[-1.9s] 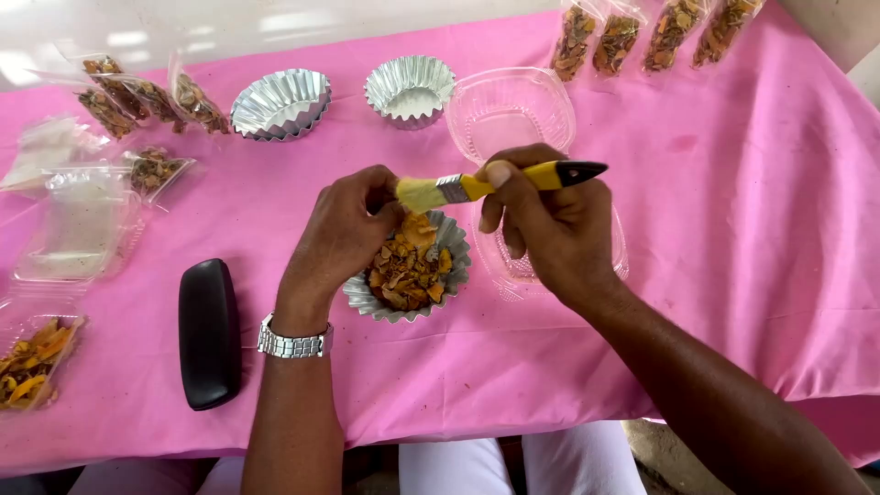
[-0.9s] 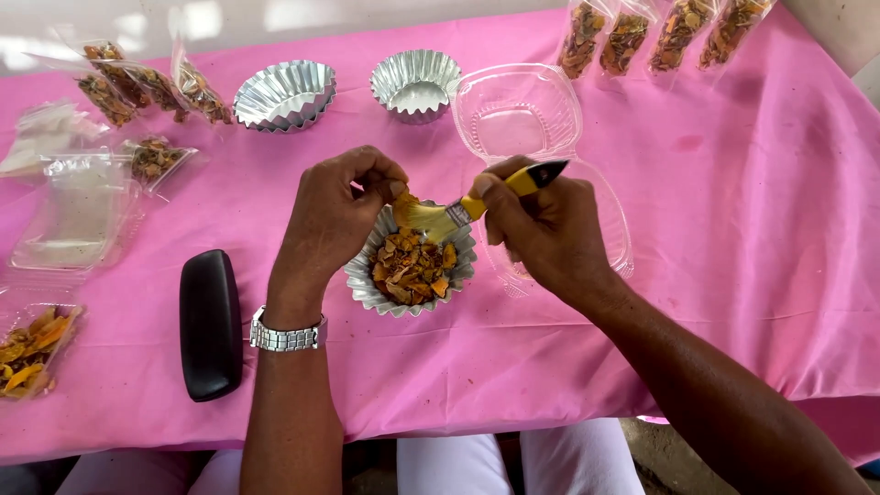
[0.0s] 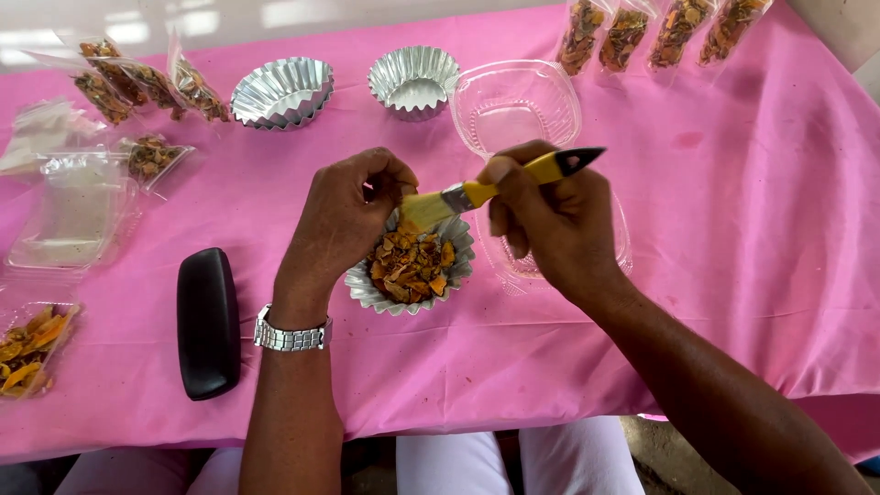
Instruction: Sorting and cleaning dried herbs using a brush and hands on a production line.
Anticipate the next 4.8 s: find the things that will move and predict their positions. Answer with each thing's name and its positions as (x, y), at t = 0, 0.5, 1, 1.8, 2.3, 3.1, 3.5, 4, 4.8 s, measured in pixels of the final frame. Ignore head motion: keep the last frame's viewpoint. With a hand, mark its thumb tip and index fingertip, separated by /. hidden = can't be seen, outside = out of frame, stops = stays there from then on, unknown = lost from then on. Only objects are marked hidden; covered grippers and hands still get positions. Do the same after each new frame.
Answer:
yellow-handled paintbrush: (498, 186) (497, 182) (507, 177) (537, 157) (533, 165) (515, 173) (538, 153) (478, 180) (478, 190)
broad round dried orange slice: (410, 223) (415, 214) (417, 218) (420, 214) (429, 201) (419, 199) (424, 195) (438, 204) (450, 210)
left hand: (411, 185)/(415, 183) (413, 183)/(413, 184) (414, 183)/(416, 184) (418, 188)/(426, 189) (414, 164)/(408, 192) (412, 159)/(402, 187) (409, 161)/(403, 187) (433, 170)/(423, 191) (442, 175)/(432, 193)
right hand: (499, 161)/(487, 177) (498, 163)/(486, 175) (507, 155)/(493, 170) (540, 132)/(520, 146) (541, 140)/(519, 154) (519, 153)/(501, 166) (538, 128)/(522, 140) (466, 201)/(456, 185) (467, 201)/(462, 196)

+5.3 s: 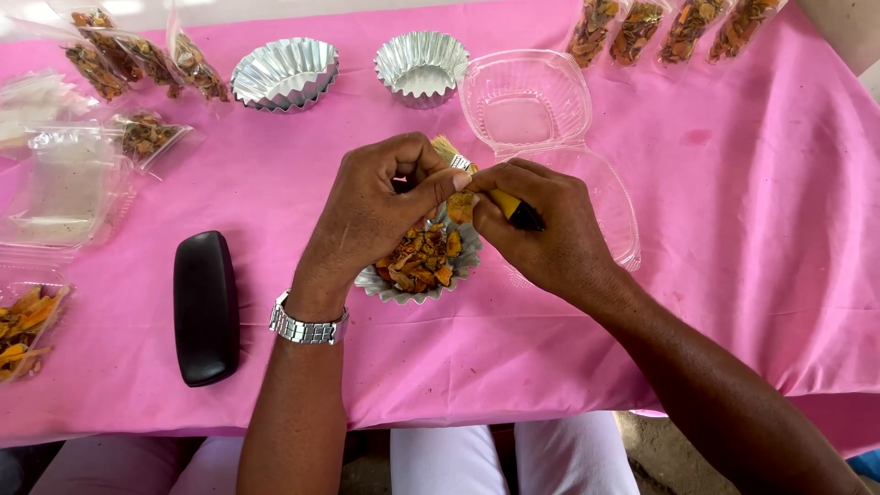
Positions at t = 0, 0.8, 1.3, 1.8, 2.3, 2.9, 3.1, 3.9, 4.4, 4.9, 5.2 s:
yellow-handled paintbrush: (487, 186) (488, 175) (490, 184) (503, 176) (513, 184) (593, 123) (591, 122) (575, 135) (571, 137) (548, 152) (541, 158)
broad round dried orange slice: (461, 206) (422, 163) (405, 157) (415, 164) (411, 159) (502, 218) (552, 249) stops
left hand: (460, 170)/(446, 189) (395, 132)/(392, 156) (385, 123)/(383, 153) (394, 129)/(390, 159) (389, 126)/(387, 154) (490, 199)/(481, 213) (479, 197)/(478, 137) (426, 225)/(422, 235) (418, 229)/(417, 235) (425, 206)/(419, 216) (419, 218)/(428, 226)
right hand: (480, 194)/(470, 193) (484, 184)/(475, 176) (492, 180)/(481, 185) (505, 170)/(490, 177) (511, 164)/(496, 177) (613, 93)/(583, 117) (609, 94)/(580, 117) (583, 108)/(557, 128) (576, 112)/(553, 130) (548, 126)/(531, 149) (542, 134)/(522, 156)

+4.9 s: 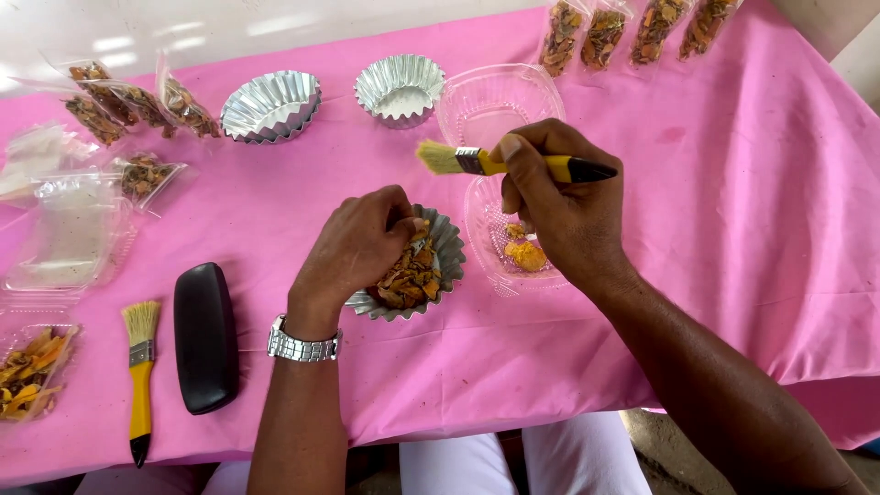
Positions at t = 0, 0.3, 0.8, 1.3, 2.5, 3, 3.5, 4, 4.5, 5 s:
yellow-handled paintbrush: (514, 164) (508, 170) (498, 179) (499, 183) (487, 191) (528, 156) (529, 155) (521, 160) (517, 162) (500, 176)
narrow dried orange slice: (421, 227) (425, 234) (411, 202) (403, 196) (404, 190) (451, 222) (503, 247) stops
small oval dried brown-orange slice: hidden hidden hidden hidden hidden hidden hidden hidden (432, 262) (411, 191)
left hand: (410, 221)/(405, 231) (403, 234)/(413, 240) (405, 197)/(407, 205) (394, 185)/(404, 192) (389, 180)/(399, 176) (443, 211)/(453, 207) (426, 201)/(435, 195) (429, 261)/(433, 260) (427, 263)/(427, 262) (402, 182)/(403, 187)
right hand: (511, 139)/(498, 162) (506, 147)/(491, 169) (497, 155)/(482, 178) (493, 158)/(480, 175) (474, 168)/(470, 184) (540, 128)/(516, 144) (538, 127)/(515, 144) (526, 132)/(504, 149) (519, 136)/(499, 154) (498, 150)/(484, 167)

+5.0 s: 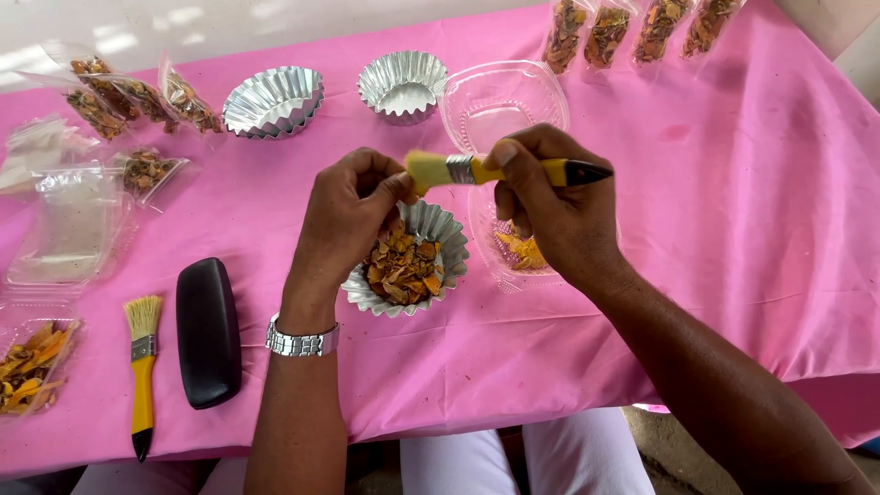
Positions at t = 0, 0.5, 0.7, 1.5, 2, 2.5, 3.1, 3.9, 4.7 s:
yellow-handled paintbrush: (506, 170) (494, 183) (508, 173) (493, 187) (516, 165) (516, 163) (495, 188) (498, 177) (511, 179)
right hand: (504, 144)/(490, 162) (487, 160)/(479, 181) (508, 139)/(492, 165) (487, 161)/(479, 181) (515, 133)/(500, 156) (518, 131)/(503, 153) (489, 161)/(480, 183) (488, 153)/(481, 175) (504, 144)/(490, 173)

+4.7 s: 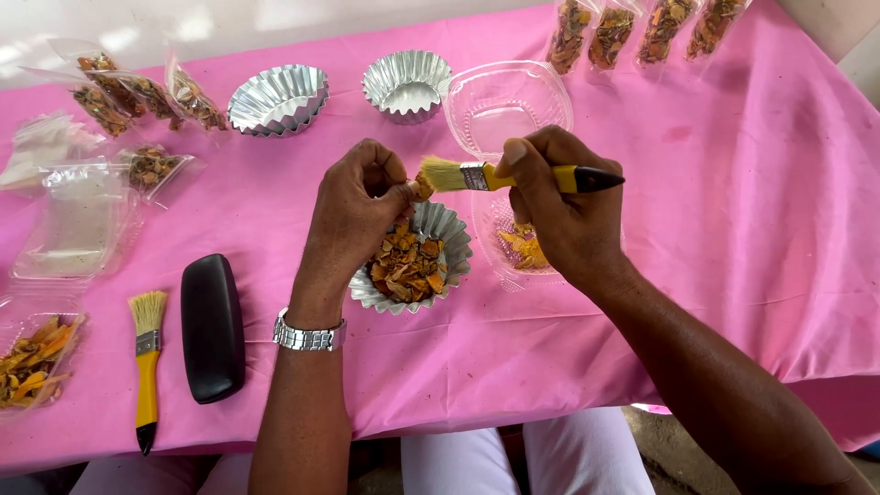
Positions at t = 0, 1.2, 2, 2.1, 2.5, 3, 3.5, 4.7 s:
yellow-handled paintbrush: (517, 177) (542, 155) (538, 158) (539, 158) (532, 161) (528, 164) (528, 168) (494, 191)
small oval dried brown-orange slice: (424, 186) (473, 212) (506, 219) stops
small dried orange chip: hidden hidden hidden hidden hidden hidden (431, 216) (416, 185)
left hand: (415, 185)/(405, 181) (470, 216)/(473, 206) (432, 239)/(429, 238) (428, 246)/(430, 243) (427, 254)/(430, 247) (423, 258)/(426, 253) (426, 216)/(425, 208) (409, 180)/(412, 179)
right hand: (511, 143)/(497, 172) (542, 119)/(523, 148) (536, 124)/(519, 148) (536, 124)/(518, 150) (530, 130)/(515, 154) (524, 133)/(512, 156) (525, 135)/(508, 160) (489, 166)/(483, 189)

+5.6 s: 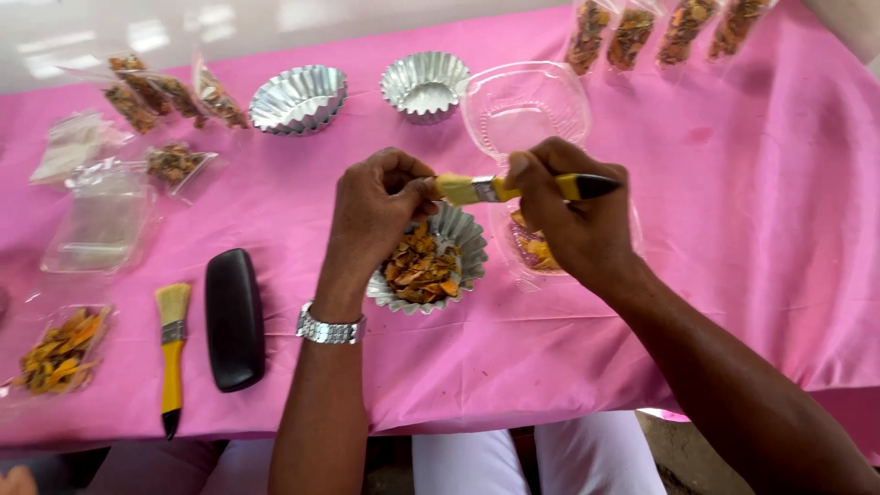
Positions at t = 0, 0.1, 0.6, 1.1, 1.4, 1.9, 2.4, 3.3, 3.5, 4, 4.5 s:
yellow-handled paintbrush: (523, 187) (527, 183) (521, 186) (521, 189) (553, 163) (611, 131) (623, 134) (621, 133) (613, 139) (597, 147) (590, 161)
small dried orange chip: (436, 186) (436, 183) (430, 184) (430, 183) (408, 175) (547, 240) stops
stack of oval fluted metal tins: (297, 100) (297, 100) (297, 100) (297, 100) (297, 100) (297, 100) (308, 99) (411, 68) (383, 91) (318, 129) (266, 145)
round fluted metal tin: (424, 87) (424, 87) (424, 87) (424, 87) (424, 87) (424, 87) (424, 87) (424, 84) (393, 104) (331, 140) (281, 158)
left hand: (429, 183)/(431, 180) (428, 182)/(430, 178) (428, 178)/(434, 176) (431, 177)/(434, 175) (402, 168)/(416, 164) (519, 205)/(523, 181) (319, 135)/(318, 126) (337, 91)/(353, 85) (357, 106)/(372, 96) (335, 149)/(348, 136) (279, 108)/(275, 124)
right hand: (516, 159)/(509, 183) (518, 157)/(511, 182) (506, 162)/(504, 185) (509, 163)/(510, 194) (544, 126)/(538, 162) (617, 91)/(593, 121) (634, 91)/(601, 124) (628, 96)/(594, 125) (618, 101)/(585, 132) (600, 109)/(578, 143) (589, 126)/(574, 158)

